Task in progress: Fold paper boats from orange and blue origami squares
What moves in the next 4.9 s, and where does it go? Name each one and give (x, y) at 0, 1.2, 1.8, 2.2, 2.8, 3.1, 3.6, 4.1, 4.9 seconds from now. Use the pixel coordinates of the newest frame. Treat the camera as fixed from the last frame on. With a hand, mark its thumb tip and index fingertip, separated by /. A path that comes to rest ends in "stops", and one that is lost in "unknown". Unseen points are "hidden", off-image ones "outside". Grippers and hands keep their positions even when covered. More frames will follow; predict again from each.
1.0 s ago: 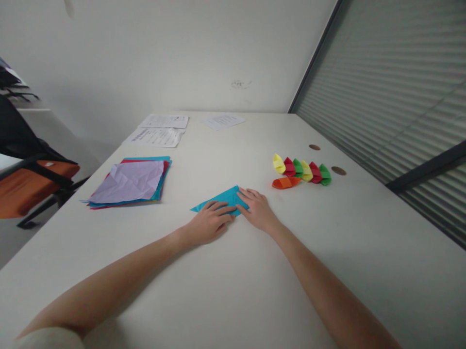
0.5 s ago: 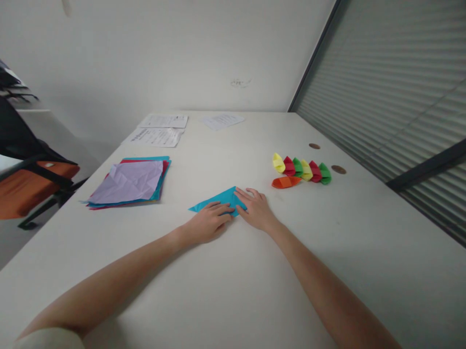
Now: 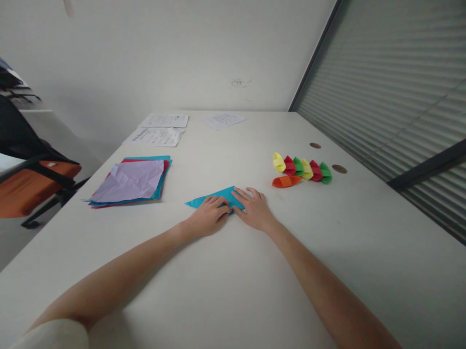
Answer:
blue origami paper: (221, 196) (220, 195) (222, 196) (230, 197) (234, 209) stops
left hand: (228, 215)/(233, 213) (225, 215)/(228, 215) (222, 206)/(228, 206) (223, 188)/(208, 167) (222, 206)/(225, 201) stops
right hand: (234, 207)/(231, 193) (236, 211)/(232, 205) (232, 210)/(230, 201) (241, 198)/(245, 177) (262, 191)/(253, 184) (290, 189)/(282, 176) (285, 188)/(287, 180) (283, 189)/(281, 185) (240, 231)/(236, 219)

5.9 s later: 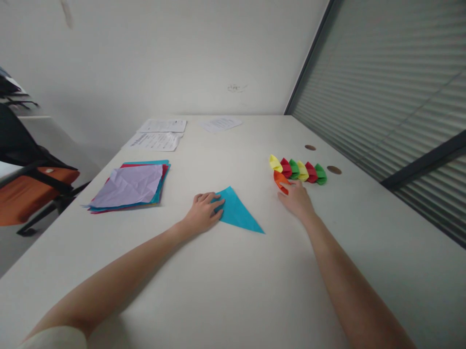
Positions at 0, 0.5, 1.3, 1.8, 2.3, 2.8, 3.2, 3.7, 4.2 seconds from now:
left hand: (221, 211)/(226, 202) (221, 211)/(226, 202) (221, 211)/(226, 202) (222, 217)/(229, 206) (226, 218)/(233, 210) (230, 228)/(235, 227) (230, 233)/(238, 233) (226, 230)/(228, 234) (227, 230)/(230, 232)
right hand: (280, 192)/(280, 184) (252, 216)/(245, 196) (243, 224)/(232, 213) (249, 222)/(244, 223) (244, 207)/(245, 211) (241, 200)/(243, 206) (242, 198)/(240, 197) (232, 210)/(233, 196) (233, 209)/(232, 195)

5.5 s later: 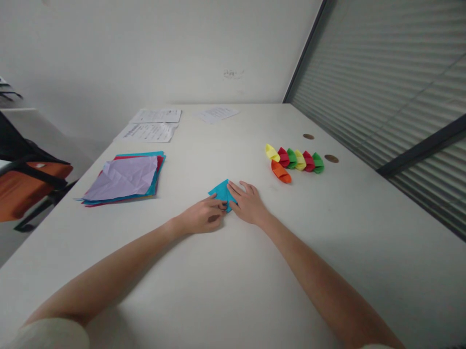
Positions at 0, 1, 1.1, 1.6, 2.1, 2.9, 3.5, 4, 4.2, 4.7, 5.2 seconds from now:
left hand: (220, 219)/(225, 221) (217, 215)/(228, 217) (217, 215)/(226, 219) (217, 212)/(232, 212) (219, 215)/(230, 216) (215, 212)/(229, 210) (218, 210)/(229, 213) (219, 214)/(229, 217) (221, 215)/(228, 217) (215, 216)/(229, 214) (211, 211)/(228, 207)

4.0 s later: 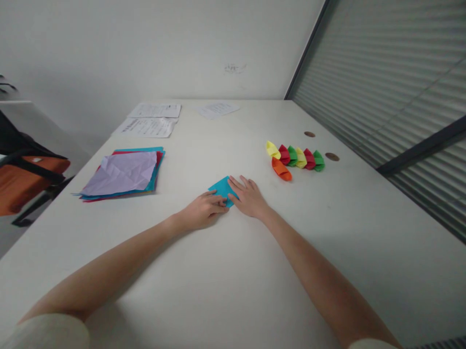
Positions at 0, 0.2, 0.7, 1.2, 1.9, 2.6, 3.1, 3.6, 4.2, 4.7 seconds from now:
left hand: (219, 210)/(230, 214) (221, 211)/(228, 214) (215, 212)/(229, 211) (211, 207)/(228, 203) (220, 210)/(230, 210) stops

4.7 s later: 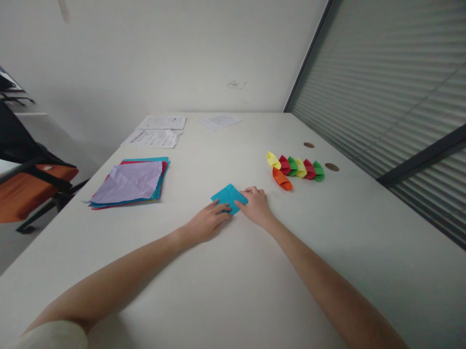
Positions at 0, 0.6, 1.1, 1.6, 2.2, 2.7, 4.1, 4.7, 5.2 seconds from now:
blue origami paper: (230, 198) (230, 185) (218, 185) (214, 186) (215, 191) (216, 194) (218, 201) (226, 210) (228, 207)
left hand: (222, 220)/(233, 220) (209, 187)/(216, 187) (204, 182)/(215, 187) (202, 182)/(211, 184) (203, 183)/(213, 188) (200, 182)/(211, 188) (207, 186)/(214, 190) (221, 196)/(225, 197) (220, 195)/(220, 205)
right hand: (237, 200)/(239, 194) (239, 194)/(246, 183) (235, 203)/(234, 188) (231, 208)/(231, 186) (229, 211)/(227, 189) (227, 215)/(223, 204) (226, 210)/(216, 201) (221, 221)/(213, 216) (223, 220)/(216, 216)

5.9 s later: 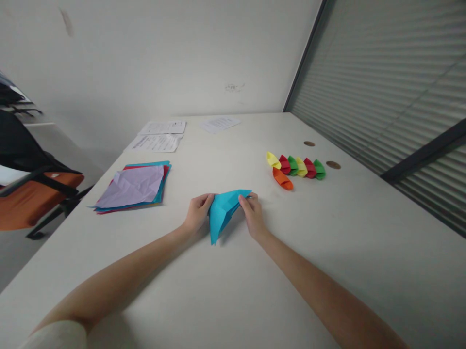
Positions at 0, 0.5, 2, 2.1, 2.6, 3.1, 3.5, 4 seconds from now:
left hand: (217, 195)/(218, 199) (221, 199)/(220, 200) (221, 201)/(221, 201) (220, 201)/(221, 201) (221, 201)/(221, 202) (222, 202)/(222, 202) (222, 202)/(221, 202) (221, 202)/(219, 209)

